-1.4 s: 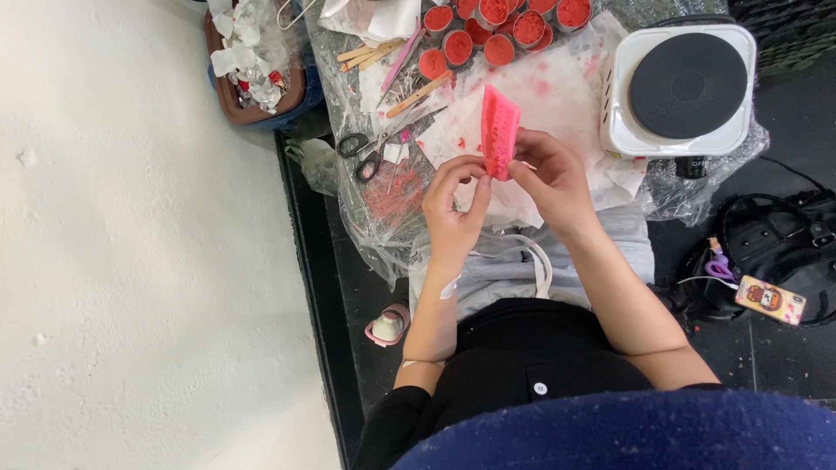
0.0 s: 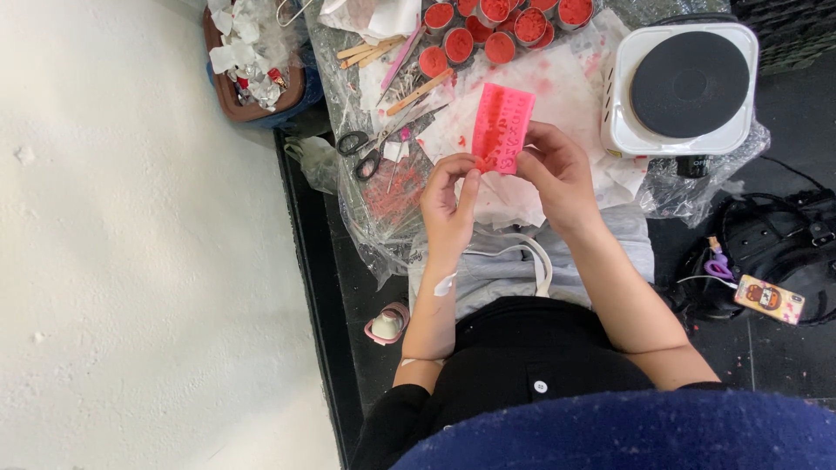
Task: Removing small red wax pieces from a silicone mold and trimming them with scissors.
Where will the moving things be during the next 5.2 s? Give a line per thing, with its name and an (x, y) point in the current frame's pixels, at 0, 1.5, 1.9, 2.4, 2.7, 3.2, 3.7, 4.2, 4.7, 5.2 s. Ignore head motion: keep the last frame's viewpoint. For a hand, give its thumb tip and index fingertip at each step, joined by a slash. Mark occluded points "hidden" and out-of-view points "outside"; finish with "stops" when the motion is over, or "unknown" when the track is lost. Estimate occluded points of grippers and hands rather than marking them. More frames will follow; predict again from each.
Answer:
pink silicone mold: (502, 128) (496, 130) (493, 132) (493, 131) (497, 127) (485, 162) (476, 171) (476, 152) (471, 141) (474, 146)
left hand: (476, 174)/(476, 168) (467, 170)/(451, 150) (462, 168)/(446, 150) (462, 167)/(448, 150) (458, 163)/(450, 138) (468, 172)/(467, 159) (459, 168)/(462, 165) (462, 169)/(461, 158) (471, 175)/(464, 153) (476, 175)/(468, 154)
right hand: (519, 156)/(515, 128) (521, 153)/(515, 126) (521, 154)/(513, 129) (521, 152)/(511, 128) (526, 148)/(517, 123) (494, 188)/(482, 135) (484, 187)/(484, 160) (482, 188)/(483, 170) (487, 172)/(490, 160) (494, 165)/(496, 157)

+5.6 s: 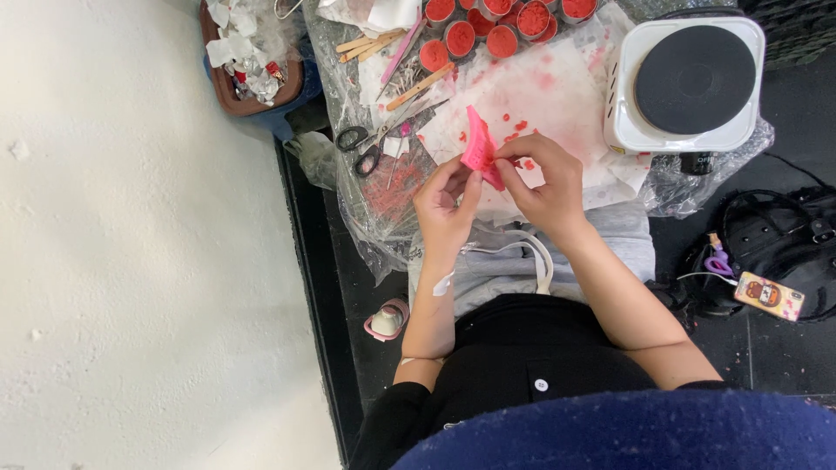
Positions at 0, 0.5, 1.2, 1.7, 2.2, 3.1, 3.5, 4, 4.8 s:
pink silicone mold: (479, 149) (475, 147) (435, 147) stops
left hand: (477, 175)/(471, 154) (461, 171)/(455, 153) (477, 176)/(472, 157) (481, 174)/(483, 168) (487, 177)/(487, 174) (472, 171)/(475, 168) (488, 177)/(476, 156) (488, 179)/(481, 163) (497, 179)/(479, 156)

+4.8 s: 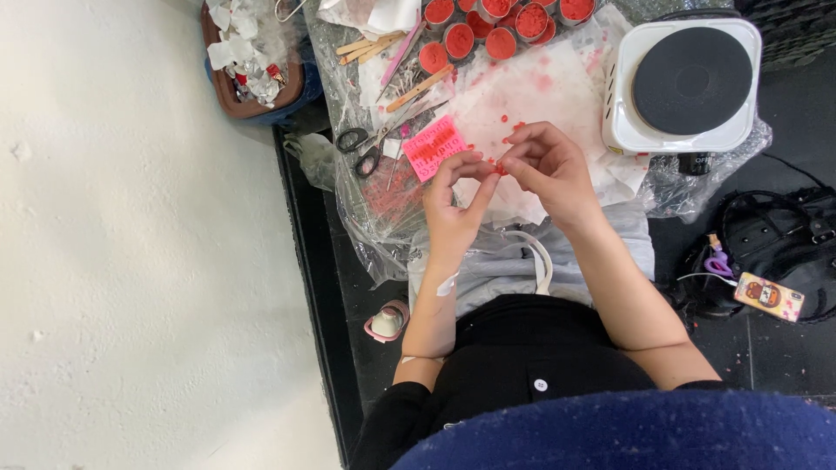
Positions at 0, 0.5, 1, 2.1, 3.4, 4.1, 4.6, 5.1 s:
small red wax piece: (499, 167) (497, 167) (495, 166) (491, 163) (512, 152) stops
left hand: (495, 179)/(477, 156) (495, 177)/(482, 160) (496, 173)/(472, 152) (479, 163)/(468, 141) (502, 161)/(488, 132) (501, 168)/(483, 139) stops
right hand: (508, 162)/(512, 141) (506, 164)/(512, 142) (503, 166)/(507, 138) (501, 164)/(506, 139) (521, 148)/(530, 122) (513, 161)/(518, 128) (505, 167)/(516, 124) (507, 172)/(510, 132)

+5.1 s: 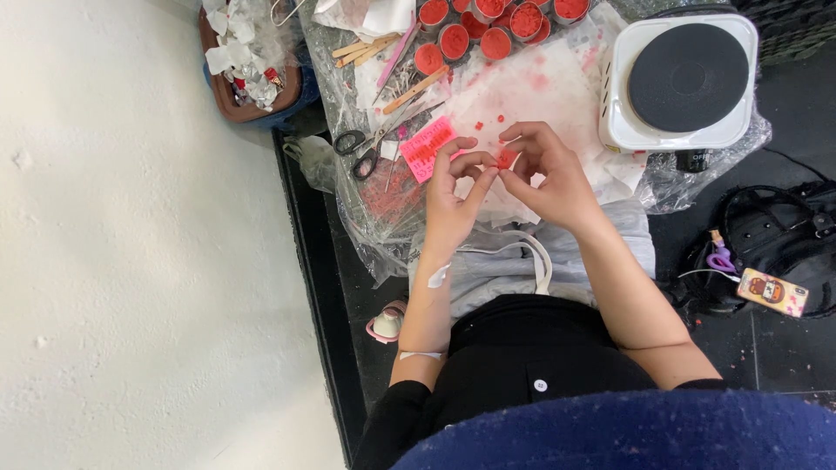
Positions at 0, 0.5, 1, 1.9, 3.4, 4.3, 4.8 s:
left hand: (494, 174)/(474, 143) (492, 171)/(467, 137) (494, 170)/(473, 142) (493, 177)/(467, 141) (492, 170)/(474, 153) (489, 175)/(472, 158) (493, 177)/(475, 163)
right hand: (504, 176)/(507, 136) (502, 172)/(512, 133) (503, 172)/(511, 132) (513, 166)/(502, 164) (502, 166)/(495, 157) (502, 171)/(502, 159) (502, 175)/(505, 165)

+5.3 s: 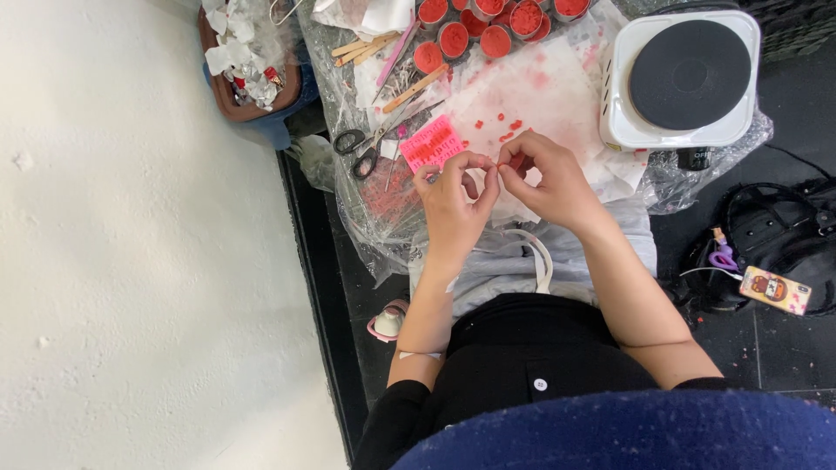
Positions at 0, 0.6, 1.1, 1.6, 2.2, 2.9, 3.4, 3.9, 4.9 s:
small red wax piece: (496, 164) (520, 151) hidden hidden hidden (603, 127) (539, 152) stops
left hand: (496, 173)/(482, 162) (466, 164)/(450, 156) (458, 157)/(452, 150) (540, 19)/(536, 10) outside (580, 94)/(590, 74) (534, 165)/(530, 152) (533, 162)/(525, 153) (535, 159)/(532, 148)
right hand: (502, 171)/(505, 164) (506, 157)/(511, 150) (517, 133)/(516, 126) (606, 123)/(594, 105) (637, 151)/(620, 133) (616, 133)/(620, 93) (553, 162)/(548, 150) (545, 158)/(546, 145) (551, 153)/(551, 144)

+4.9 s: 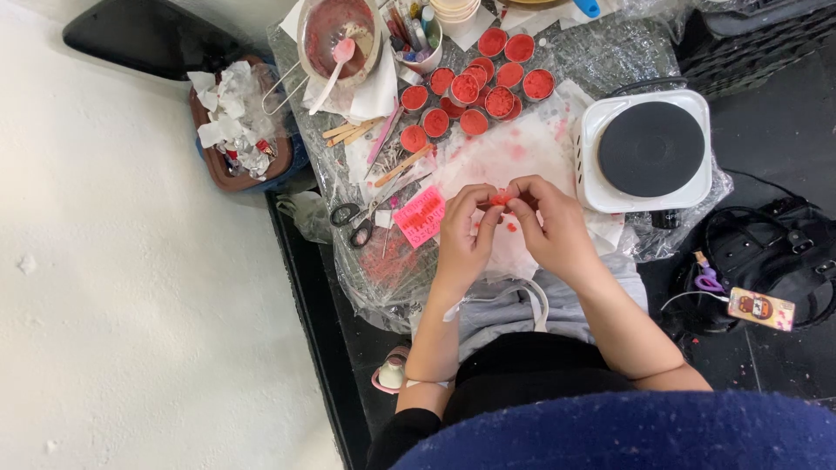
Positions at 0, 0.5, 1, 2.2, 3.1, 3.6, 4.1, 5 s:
left hand: (499, 207)/(495, 198) (503, 210)/(494, 198) (498, 208)/(493, 198) (498, 212)/(494, 206) (490, 201)/(492, 188) (490, 199)/(490, 188) (481, 193)/(488, 187) (494, 196)/(492, 189)

